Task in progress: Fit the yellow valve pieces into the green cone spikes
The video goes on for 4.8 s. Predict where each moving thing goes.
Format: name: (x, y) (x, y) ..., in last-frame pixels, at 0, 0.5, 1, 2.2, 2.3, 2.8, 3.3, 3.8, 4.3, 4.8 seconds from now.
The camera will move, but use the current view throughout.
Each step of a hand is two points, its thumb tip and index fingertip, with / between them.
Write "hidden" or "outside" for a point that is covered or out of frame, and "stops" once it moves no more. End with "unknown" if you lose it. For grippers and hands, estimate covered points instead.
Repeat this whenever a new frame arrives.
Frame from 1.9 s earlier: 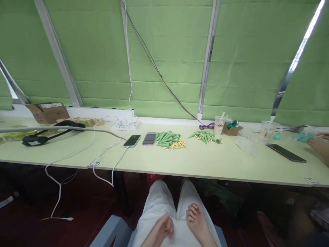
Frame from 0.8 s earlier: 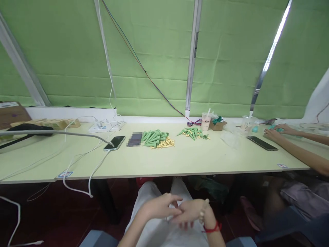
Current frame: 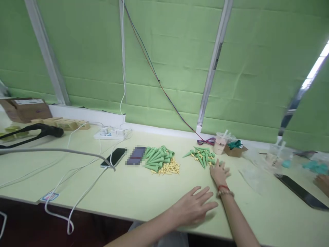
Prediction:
green cone spike: (218, 171) (215, 166) (170, 157) (173, 159) (173, 162) (172, 148) (168, 156) (164, 155) stops
yellow valve piece: (223, 174) (221, 170) (174, 156) hidden hidden (172, 153) (171, 158) stops
left hand: (209, 223)/(219, 214) (194, 192)/(199, 187) (176, 162)/(176, 158) (176, 154)/(179, 165) (177, 154)/(178, 167) (169, 148)/(171, 152) (169, 151)/(172, 156) (172, 153)/(173, 155) stops
right hand: (214, 168)/(218, 162) (215, 166)/(219, 169) (175, 154)/(177, 162) (180, 158)/(181, 169) (179, 158)/(180, 168) (171, 155)/(172, 156) (172, 160)/(171, 161) (172, 160)/(173, 162) stops

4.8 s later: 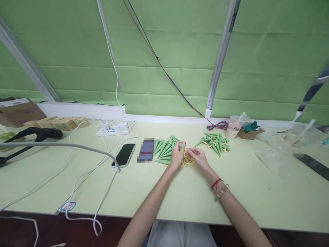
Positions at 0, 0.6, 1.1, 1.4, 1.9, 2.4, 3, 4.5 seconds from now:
yellow valve piece: (187, 150) (190, 149) (190, 146) (187, 149) (188, 151) (206, 175) hidden (190, 150)
right hand: (188, 150)/(187, 151) (188, 150)/(188, 150) (190, 146)/(188, 147) (188, 150)/(186, 149) (188, 152)/(186, 150) (192, 148)/(191, 151) (208, 179)/(207, 170) (189, 152)/(186, 150)

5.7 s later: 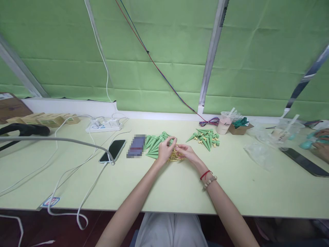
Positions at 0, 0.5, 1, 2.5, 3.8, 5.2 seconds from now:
right hand: (174, 148)/(174, 148) (174, 149)/(177, 149) (174, 148)/(175, 147) (175, 151)/(178, 153) (175, 149)/(175, 150) (172, 150)/(177, 151)

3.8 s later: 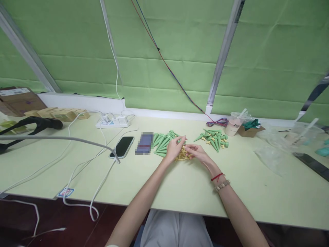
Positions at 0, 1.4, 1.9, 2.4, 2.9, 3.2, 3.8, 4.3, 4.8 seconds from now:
left hand: (186, 137)/(187, 141) (185, 137)/(185, 144) (183, 135)/(184, 141) (185, 138)/(186, 141) (183, 135)/(186, 142) (183, 136)/(186, 142) (181, 133)/(185, 142) (182, 136)/(184, 145) (181, 139)/(179, 147)
right hand: (184, 148)/(183, 148) (181, 149)/(186, 150) (182, 146)/(183, 146) (183, 148)/(182, 147) (182, 148)/(184, 148) (180, 148)/(183, 150) (181, 147)/(180, 150) (181, 147)/(183, 149) (180, 153)/(181, 154)

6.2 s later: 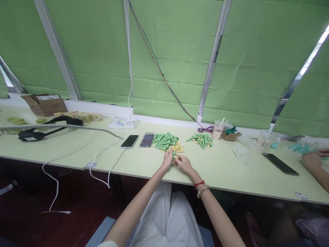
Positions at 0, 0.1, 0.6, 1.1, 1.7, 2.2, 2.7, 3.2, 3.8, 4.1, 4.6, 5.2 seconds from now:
green cone spike: (173, 156) (172, 157) (173, 154) (180, 151) (181, 150) (180, 150) (181, 151) (183, 151) (182, 151) (182, 149) (185, 154) (183, 152)
yellow valve piece: (176, 157) (175, 159) (176, 157) (183, 154) (182, 154) (181, 155) (183, 156) (183, 156) (185, 156) (183, 155) (183, 159) (182, 157)
left hand: (173, 147)/(175, 154) (172, 147)/(175, 154) (177, 149)/(177, 154) (181, 153)/(180, 148) (179, 153)/(181, 148) (177, 153)/(179, 152) (179, 154)/(180, 153) (179, 154)/(181, 153) (179, 154)/(180, 152) (178, 154)/(180, 150) (180, 156)/(184, 153) (179, 154)/(181, 151)
right hand: (175, 159)/(176, 164) (176, 158)/(176, 165) (177, 155)/(174, 165) (184, 151)/(180, 156) (183, 152)/(182, 157) (181, 155)/(181, 156) (182, 156)/(185, 158) (183, 155)/(182, 158) (181, 156)/(182, 158) (185, 152)/(180, 156) (183, 157)/(179, 159) (180, 158)/(182, 158)

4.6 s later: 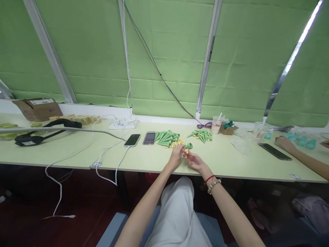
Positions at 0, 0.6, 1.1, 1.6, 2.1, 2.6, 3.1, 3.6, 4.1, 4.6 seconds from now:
green cone spike: (188, 147) (186, 145) (186, 144) (185, 144) (184, 143) (184, 144) (171, 144) (168, 145) hidden hidden
left hand: (183, 149)/(186, 146) (182, 148)/(184, 144) (182, 147)/(184, 144) (182, 147)/(184, 144) (181, 146)/(182, 143) (181, 147)/(183, 143) (174, 144)/(175, 141) (168, 145)/(169, 140) (161, 134)/(163, 130) (163, 135)/(165, 132)
right hand: (186, 149)/(183, 152) (184, 150)/(185, 151) (190, 145)/(185, 150) (185, 148)/(185, 148) (189, 145)/(186, 148) (186, 148)/(184, 148) (187, 148)/(189, 146) (179, 148)/(182, 147) (190, 137)/(189, 140) (199, 138)/(201, 134)

